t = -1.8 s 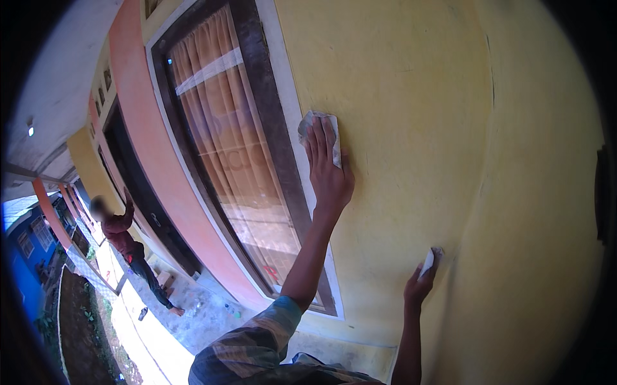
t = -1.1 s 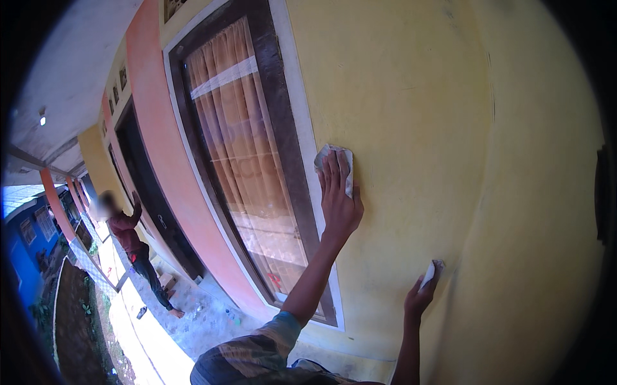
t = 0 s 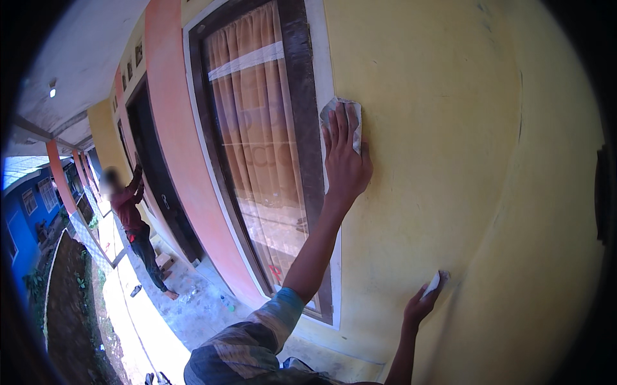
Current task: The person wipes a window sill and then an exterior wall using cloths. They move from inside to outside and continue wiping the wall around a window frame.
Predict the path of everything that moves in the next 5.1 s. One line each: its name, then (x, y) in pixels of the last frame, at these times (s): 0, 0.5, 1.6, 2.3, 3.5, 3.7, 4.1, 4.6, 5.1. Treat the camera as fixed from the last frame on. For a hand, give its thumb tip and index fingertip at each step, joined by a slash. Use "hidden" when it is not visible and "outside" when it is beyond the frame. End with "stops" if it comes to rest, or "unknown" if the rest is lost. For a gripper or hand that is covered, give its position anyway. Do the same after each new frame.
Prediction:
crumpled gray-white cloth: (341, 119) hidden (364, 77) (361, 76) (366, 93) (364, 83) (362, 73) (365, 82) (384, 146)

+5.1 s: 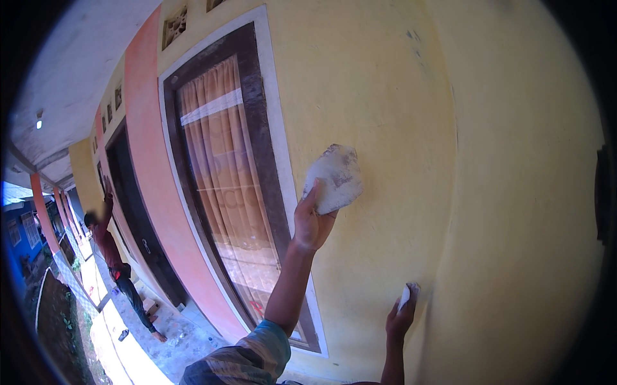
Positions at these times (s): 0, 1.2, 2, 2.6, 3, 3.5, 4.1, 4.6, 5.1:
crumpled gray-white cloth: (334, 178) (315, 137) (300, 75) (297, 71) (314, 170) (332, 248) (344, 275) stops
folded white cloth: (407, 295) (404, 293) (402, 291) (401, 293) (392, 299) (400, 234) (322, 75) (300, 79) (301, 77)
left hand: (312, 181)/(328, 165) (331, 150)/(323, 120) (321, 95)/(308, 66) (319, 87)/(307, 61) (333, 184)/(322, 156) (345, 262)/(337, 238) (352, 287)/(347, 267) stops
right hand: (401, 300)/(410, 287) (400, 298)/(408, 285) (396, 295)/(409, 284) (394, 299)/(408, 288) (385, 303)/(398, 293) (391, 242)/(401, 221) (326, 90)/(312, 71) (311, 90)/(292, 83) (311, 86)/(293, 79)

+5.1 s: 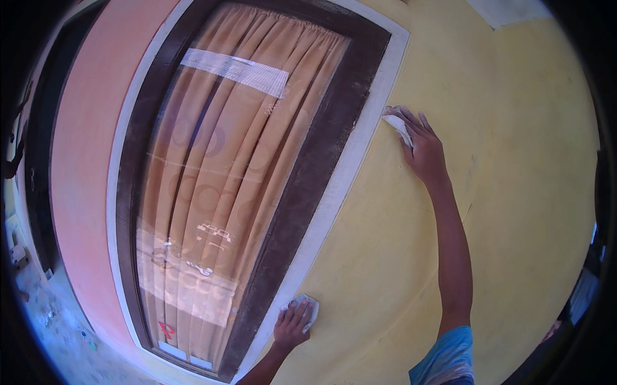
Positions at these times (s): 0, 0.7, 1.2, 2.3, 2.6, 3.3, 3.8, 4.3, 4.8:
crumpled gray-white cloth: (304, 310) (304, 310) (305, 309) (306, 311) (306, 311) (305, 310) (303, 311) (298, 316) (285, 325)
folded white cloth: (398, 124) (384, 153) (378, 147) (363, 189) (398, 119) (384, 148) (377, 158) (376, 165) (384, 150)
left hand: (305, 322)/(311, 305) (305, 323)/(310, 305) (306, 323)/(312, 304) (308, 324)/(313, 305) (306, 323)/(311, 305) (305, 324)/(311, 306) (303, 324)/(309, 306) (301, 330)/(305, 310) (296, 337)/(291, 317)
right hand: (398, 137)/(390, 119) (386, 160)/(378, 142) (382, 156)/(375, 140) (368, 190)/(360, 177) (394, 131)/(389, 119) (386, 153)/(380, 139) (382, 162)/(373, 146) (383, 167)/(375, 155) (390, 152)/(380, 139)

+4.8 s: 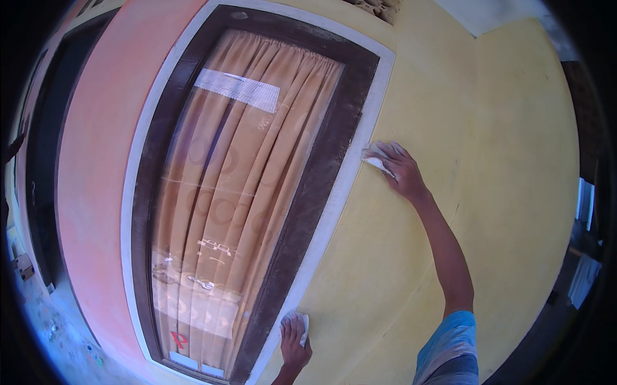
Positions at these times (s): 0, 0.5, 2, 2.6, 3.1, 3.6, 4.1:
folded white cloth: (376, 161) (385, 124) (366, 327) (379, 327) (364, 340) (348, 350) (365, 340)
right hand: (380, 163)/(372, 152) (389, 134)/(386, 122) (362, 326)/(370, 314) (370, 328)/(384, 318) unknown

